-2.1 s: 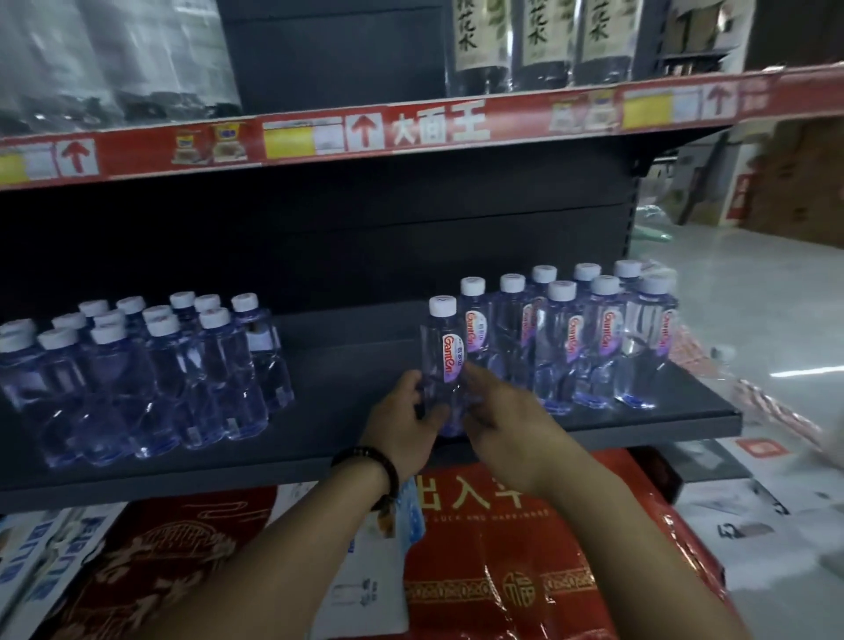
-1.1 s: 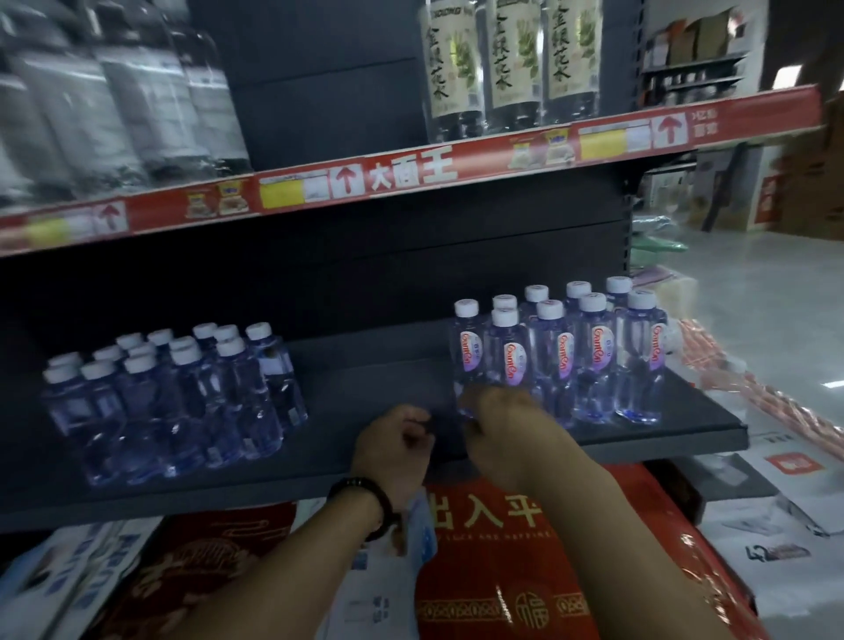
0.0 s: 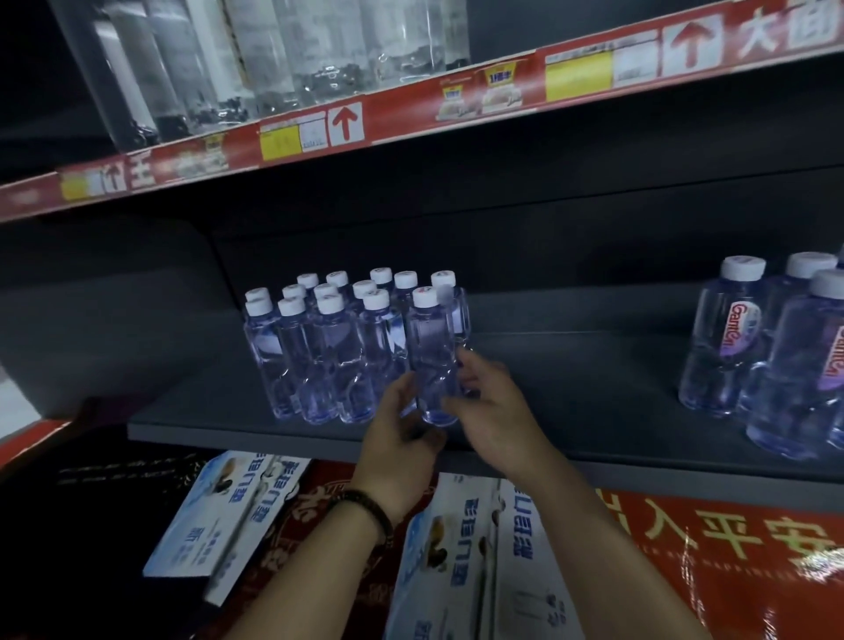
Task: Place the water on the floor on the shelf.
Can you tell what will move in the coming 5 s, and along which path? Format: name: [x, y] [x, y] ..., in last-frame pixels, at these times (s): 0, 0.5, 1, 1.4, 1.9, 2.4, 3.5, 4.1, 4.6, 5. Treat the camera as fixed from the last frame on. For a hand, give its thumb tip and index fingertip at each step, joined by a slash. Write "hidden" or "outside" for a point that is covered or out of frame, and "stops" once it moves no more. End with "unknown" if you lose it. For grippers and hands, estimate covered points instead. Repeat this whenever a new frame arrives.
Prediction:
purple-tinted water bottle with white cap: [433, 356] [543, 362] [677, 365] [738, 368] [730, 367] stops
purple-tinted water bottle with white cap: [454, 323] [454, 323] [454, 323] [454, 323] [454, 323] [449, 334] [536, 362] [579, 360] [648, 366] [654, 349]
left hand: [435, 431]/[420, 372] [544, 414]/[532, 377] [670, 398]/[664, 383] [734, 396]/[720, 374] [608, 443]/[610, 408] [410, 443]/[422, 406] [512, 417]/[512, 356] [558, 415]/[569, 352] [613, 424]/[632, 360] [644, 392]/[641, 346]
right hand: [438, 397]/[430, 356] [554, 415]/[545, 375] [721, 439]/[717, 347] [783, 458]/[775, 366] [707, 454]/[689, 396] [446, 397]/[462, 362] [533, 414]/[545, 380] [586, 456]/[585, 403] [653, 466]/[644, 398] [643, 450]/[650, 384]

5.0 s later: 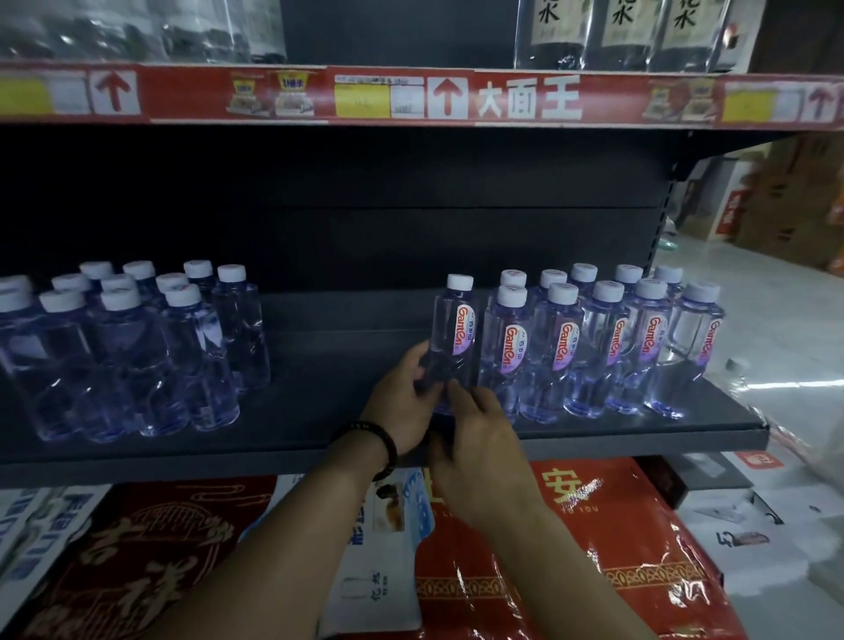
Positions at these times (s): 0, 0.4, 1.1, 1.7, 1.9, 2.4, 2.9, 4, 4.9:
purple-tinted water bottle with white cap: [200, 359] [200, 359] [200, 359] [200, 359] [202, 357] [238, 359] [346, 360] [464, 358] [469, 358]
left hand: [445, 380]/[445, 341] [453, 380]/[448, 344] [401, 385]/[400, 354] [174, 433]/[165, 388] [177, 459]/[172, 393] [236, 421]/[230, 370] [340, 397]/[347, 375] [477, 399]/[465, 371] [119, 431]/[108, 392]
right hand: [439, 429]/[448, 372] [442, 436]/[450, 378] [433, 418]/[427, 401] [216, 406]/[206, 373] [197, 401]/[204, 362] [230, 425]/[235, 380] [352, 442]/[352, 384] [474, 447]/[472, 384] [191, 423]/[185, 387]

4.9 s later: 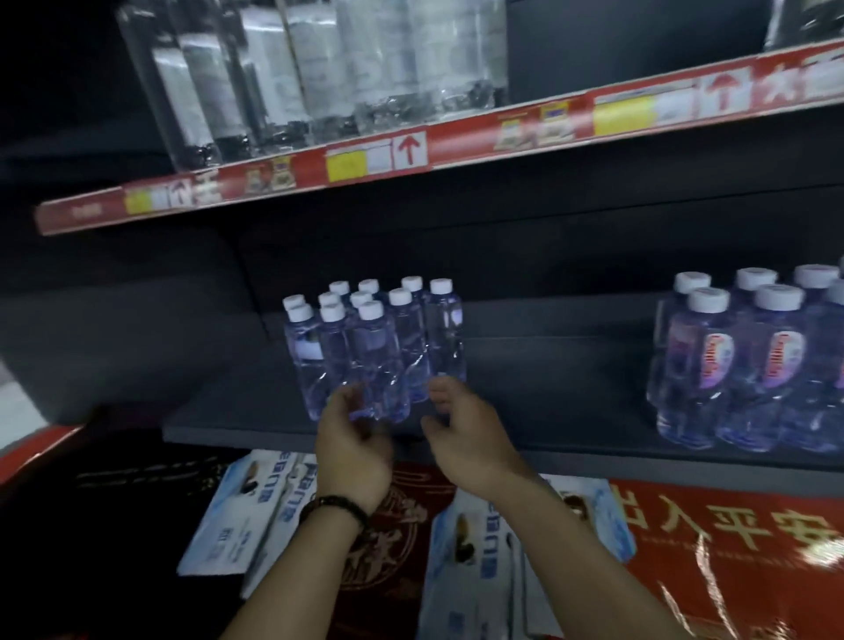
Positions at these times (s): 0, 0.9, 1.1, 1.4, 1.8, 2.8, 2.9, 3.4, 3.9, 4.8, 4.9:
purple-tinted water bottle with white cap: [382, 363] [416, 366] [454, 364] [512, 361] [593, 347] [629, 341] stops
purple-tinted water bottle with white cap: [342, 363] [342, 363] [342, 363] [342, 363] [342, 363] [342, 363] [342, 363] [347, 363] [386, 370] [589, 364] [603, 363]
left hand: [378, 417]/[369, 385] [407, 430]/[412, 374] [449, 406]/[452, 376] [512, 391]/[506, 363] [593, 373]/[587, 353] [435, 421]/[437, 406] [388, 420]/[381, 406] [350, 424]/[342, 381] [374, 406]/[367, 380] [576, 390]/[570, 364] [594, 389]/[583, 363]
right hand: [429, 415]/[420, 385] [425, 417]/[421, 385] [469, 425]/[460, 394] [535, 434]/[519, 389] [598, 435]/[600, 376] [501, 399]/[495, 375] [449, 404]/[443, 387] [369, 406]/[361, 377] [378, 395]/[376, 363] [599, 438]/[605, 412] [615, 442]/[621, 407]

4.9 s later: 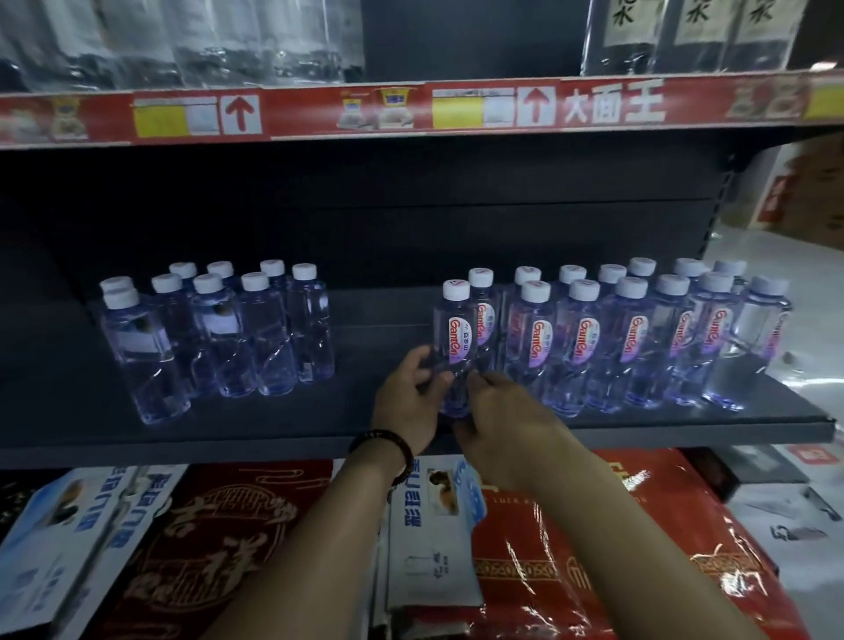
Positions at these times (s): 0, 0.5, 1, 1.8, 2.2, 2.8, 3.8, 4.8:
purple-tinted water bottle with white cap: [455, 348] [476, 348] [483, 350] stops
purple-tinted water bottle with white cap: [144, 356] [144, 356] [144, 356] [146, 354] [174, 361] [237, 359] [437, 330] [429, 325]
left hand: [448, 372]/[440, 349] [468, 373]/[462, 355] [453, 381]/[450, 353] [146, 389]/[129, 358] [174, 384]/[162, 381] [249, 392]/[231, 380] [432, 346]/[418, 339] [231, 394]/[227, 362]
right hand: [459, 420]/[468, 388] [474, 427]/[484, 389] [467, 413]/[469, 412] [210, 439]/[209, 395] [217, 428]/[224, 381] [245, 433]/[258, 354] [416, 405]/[425, 373] [283, 379]/[262, 351]

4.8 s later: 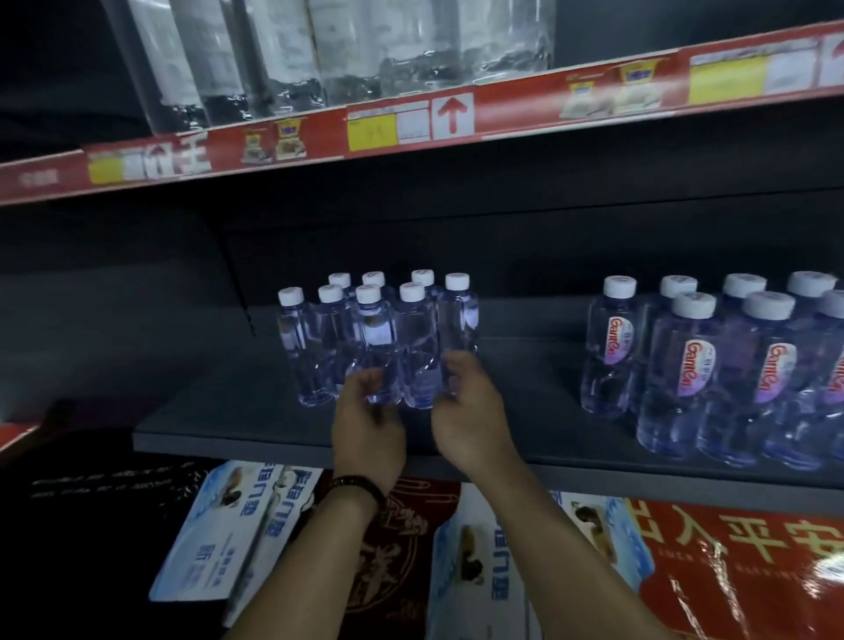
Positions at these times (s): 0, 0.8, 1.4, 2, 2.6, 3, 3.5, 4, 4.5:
purple-tinted water bottle with white cap: [459, 335] [460, 352] [531, 364] [617, 371] stops
purple-tinted water bottle with white cap: [418, 346] [418, 346] [418, 346] [418, 346] [418, 346] [418, 346] [414, 348] [441, 360] [529, 347]
left hand: [387, 405]/[386, 373] [436, 394]/[434, 363] [524, 389]/[521, 366] [607, 396]/[599, 373] [546, 397]/[543, 372] [404, 404]/[405, 371] [412, 412]/[399, 368] [436, 404]/[436, 376] [530, 391]/[519, 362]
right hand: [443, 395]/[426, 364] [455, 392]/[482, 367] [537, 421]/[540, 388] [623, 444]/[621, 413] [589, 420]/[586, 387] [456, 404]/[454, 376] [415, 400]/[421, 369] [456, 417]/[450, 380] [533, 452]/[526, 405]

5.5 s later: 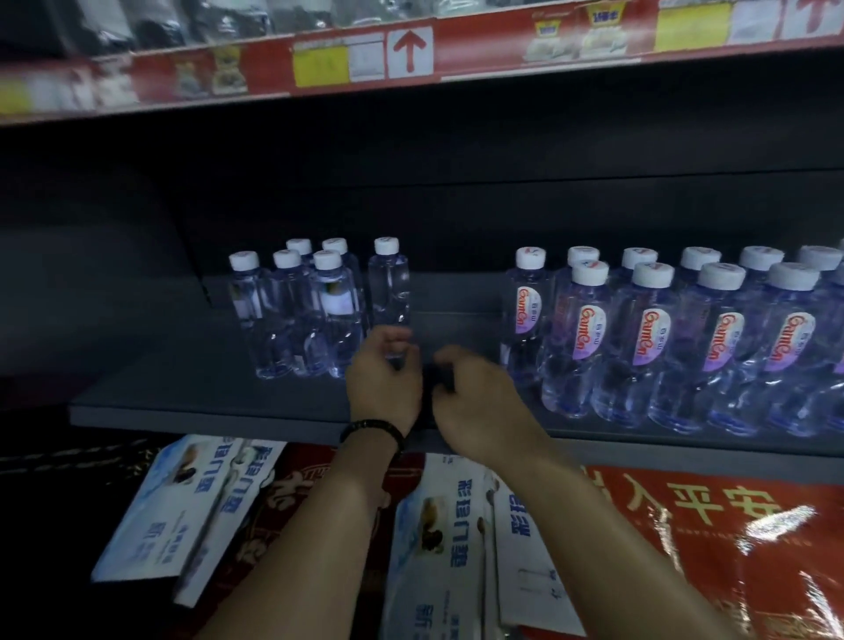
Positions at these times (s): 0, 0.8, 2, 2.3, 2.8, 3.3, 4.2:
purple-tinted water bottle with white cap: [338, 314] [342, 317] [502, 336] [521, 338] stops
purple-tinted water bottle with white cap: [389, 296] [389, 296] [389, 296] [389, 296] [389, 296] [389, 296] [388, 314]
left hand: [407, 349]/[411, 338] [338, 375]/[324, 328] [485, 355]/[493, 341] [503, 357]/[513, 344] [489, 356]/[495, 338] [361, 363]/[369, 338] [404, 357]/[391, 326]
right hand: [445, 388]/[430, 378] [343, 369]/[330, 350] [510, 439]/[506, 362] [512, 438]/[520, 367] [498, 426]/[486, 376] [403, 355]/[393, 332] [407, 382]/[396, 361]

